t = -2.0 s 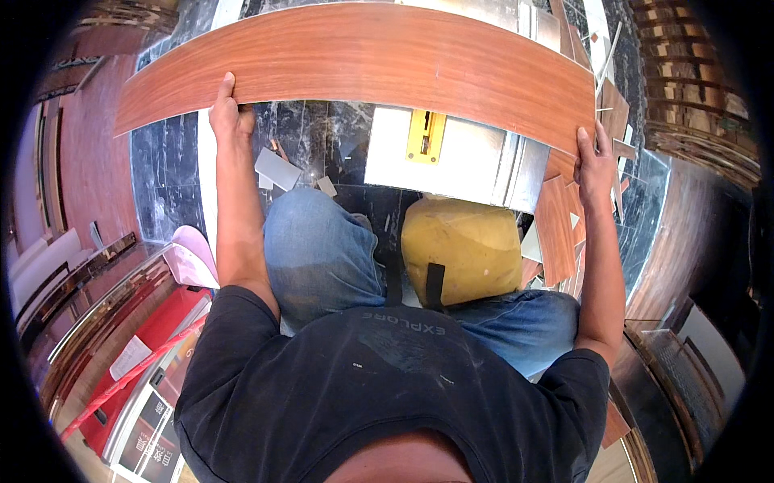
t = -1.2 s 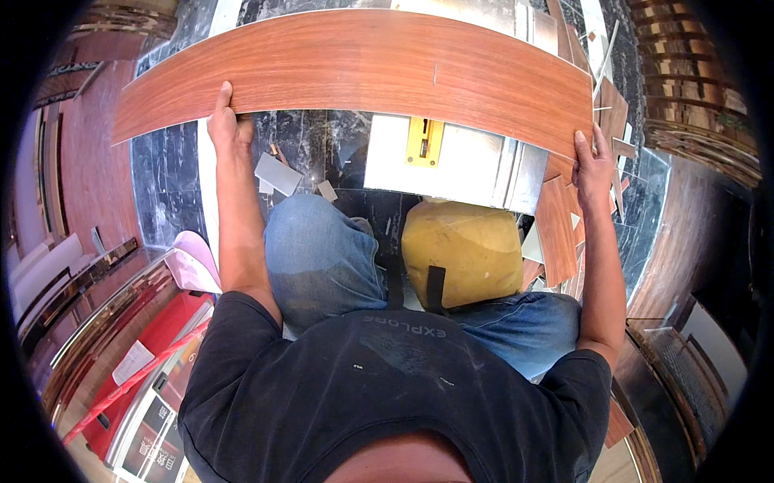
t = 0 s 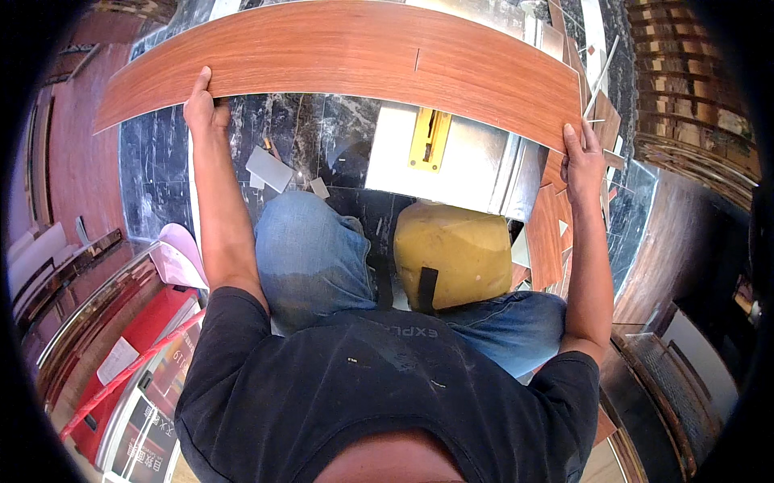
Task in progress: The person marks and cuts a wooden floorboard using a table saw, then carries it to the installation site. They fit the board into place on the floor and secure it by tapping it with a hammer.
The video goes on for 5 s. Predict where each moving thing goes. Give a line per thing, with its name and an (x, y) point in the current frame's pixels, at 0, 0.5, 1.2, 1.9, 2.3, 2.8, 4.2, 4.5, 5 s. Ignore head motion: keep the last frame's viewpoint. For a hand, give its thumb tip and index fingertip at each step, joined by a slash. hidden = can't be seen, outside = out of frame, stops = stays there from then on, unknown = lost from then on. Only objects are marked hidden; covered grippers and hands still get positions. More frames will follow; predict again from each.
long reddish-brown wooden floorboard: (339, 48) (341, 52) (346, 53) (351, 54) (361, 54) (359, 52) (361, 52) (358, 53) (355, 53)

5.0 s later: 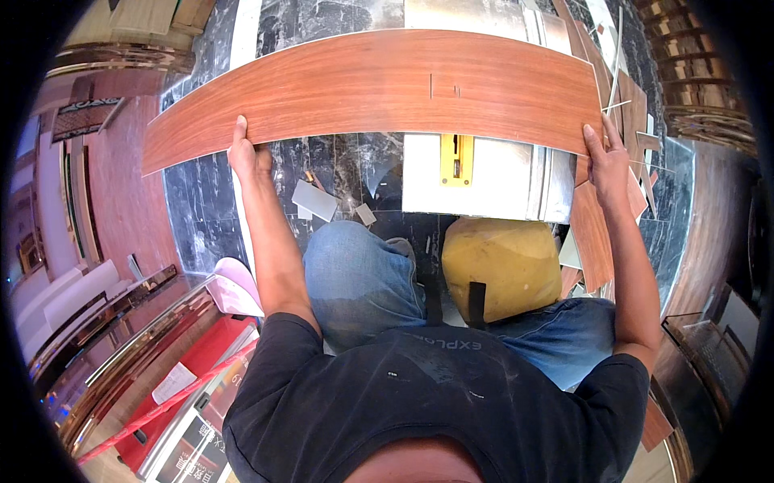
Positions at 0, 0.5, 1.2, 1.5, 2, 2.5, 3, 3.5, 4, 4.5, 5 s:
long reddish-brown wooden floorboard: (371, 82) (371, 85) (371, 83) (371, 83) (371, 84) (371, 85) (370, 86) (371, 87) (373, 86) (396, 48) (604, 90)
left hand: (241, 117)/(239, 114) (241, 120)/(238, 116) (241, 117)/(240, 115) (241, 117)/(239, 115) (241, 119)/(239, 116) (241, 119)/(240, 116) (240, 120)/(239, 117) (241, 121)/(240, 118) (240, 119)/(238, 117) (240, 53)/(246, 43) (608, 147)/(592, 110)
right hand: (585, 126)/(598, 117) (584, 129)/(595, 118) (586, 127)/(599, 117) (585, 127)/(598, 117) (584, 129)/(597, 118) (585, 127)/(597, 116) (586, 129)/(599, 118) (585, 131)/(599, 119) (588, 130)/(601, 120) (680, 175)/(709, 150) (681, 283)/(677, 282)

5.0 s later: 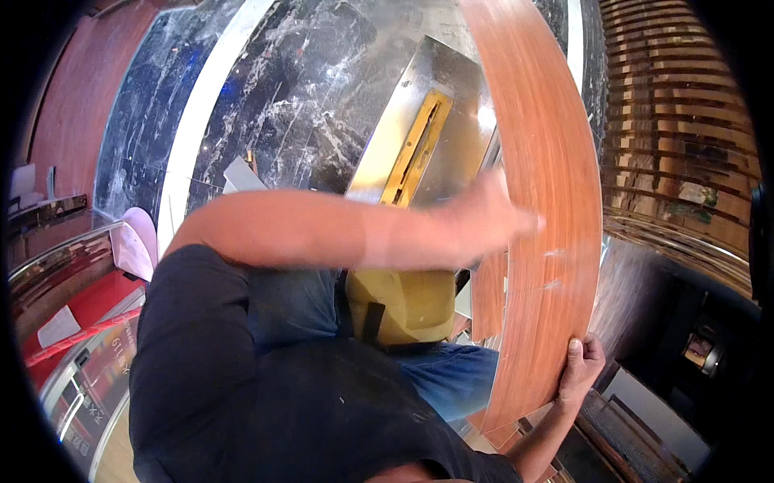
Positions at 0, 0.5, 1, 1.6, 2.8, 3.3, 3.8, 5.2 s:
long reddish-brown wooden floorboard: (550, 175) (494, 201) (466, 169) (445, 164) (438, 159) stops
left hand: (541, 215)/(536, 186) (466, 265)/(469, 237) (422, 234)/(413, 221) (386, 226)/(381, 211) (380, 224)/(373, 217) (380, 225)/(373, 215) stops
right hand: (574, 336)/(570, 338) (515, 315)/(515, 317) (476, 261)/(491, 245) (454, 244)/(470, 235) (445, 248)/(463, 235) stops

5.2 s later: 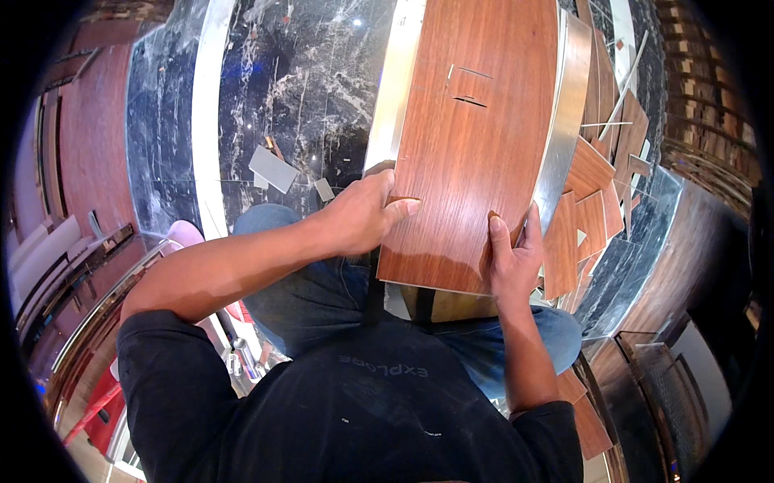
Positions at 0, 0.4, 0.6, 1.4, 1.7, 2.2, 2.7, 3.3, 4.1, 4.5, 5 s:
long reddish-brown wooden floorboard: (474, 105) (473, 107) (473, 106) (472, 110) (472, 110) (460, 106) (443, 102) stops
left hand: (413, 203)/(410, 186) (413, 203)/(404, 187) (410, 203)/(398, 191) (412, 206)/(396, 192) (412, 207)/(399, 193) (391, 207)/(388, 188) (372, 206)/(365, 190) (375, 203)/(357, 199) stops
right hand: (497, 218)/(520, 198) (494, 218)/(519, 199) (493, 218)/(518, 199) (494, 220)/(517, 200) (495, 221)/(517, 199) (483, 223)/(505, 202) (464, 220)/(494, 197) stops

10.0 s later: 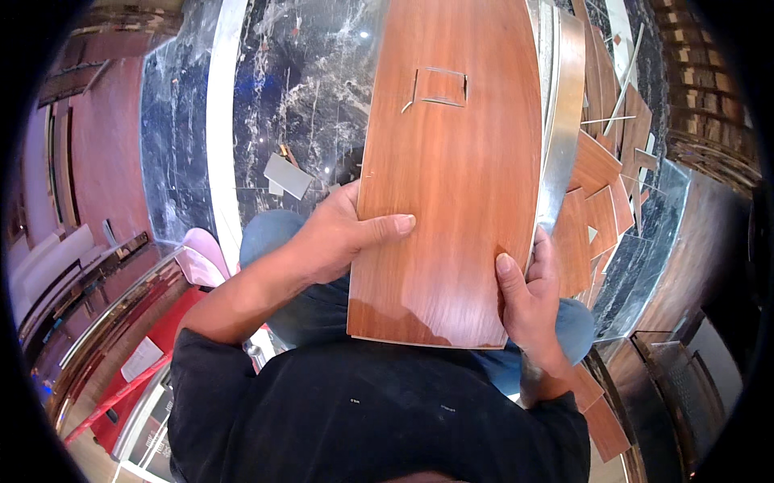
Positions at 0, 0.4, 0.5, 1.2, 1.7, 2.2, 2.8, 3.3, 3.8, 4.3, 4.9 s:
long reddish-brown wooden floorboard: (451, 121) (544, 167) (561, 179) (559, 187) (554, 186) (555, 180) (550, 169) (555, 170) (563, 144) (494, 131) (340, 96)
small square wood cutout: hidden hidden hidden (556, 145) (488, 179) (488, 179) (488, 179) (488, 179) (488, 179) hidden hidden
left hand: (414, 210)/(419, 192) (526, 292)/(527, 256) (540, 303)/(543, 266) (544, 307)/(549, 273) (543, 305)/(549, 273) (542, 303)/(547, 276) (537, 290)/(541, 267) (542, 288)/(537, 289) outside/(374, 4) outside (130, 173)/(138, 142)
right hand: (508, 252)/(516, 217) (675, 198)/(675, 159) (727, 169)/(721, 126) (591, 165)/(577, 140) (572, 176)/(560, 135) (566, 135)/(572, 131) (547, 141)/(552, 145) (613, 204)/(600, 204) (622, 306)/(612, 323) (638, 286)/(635, 283) outside

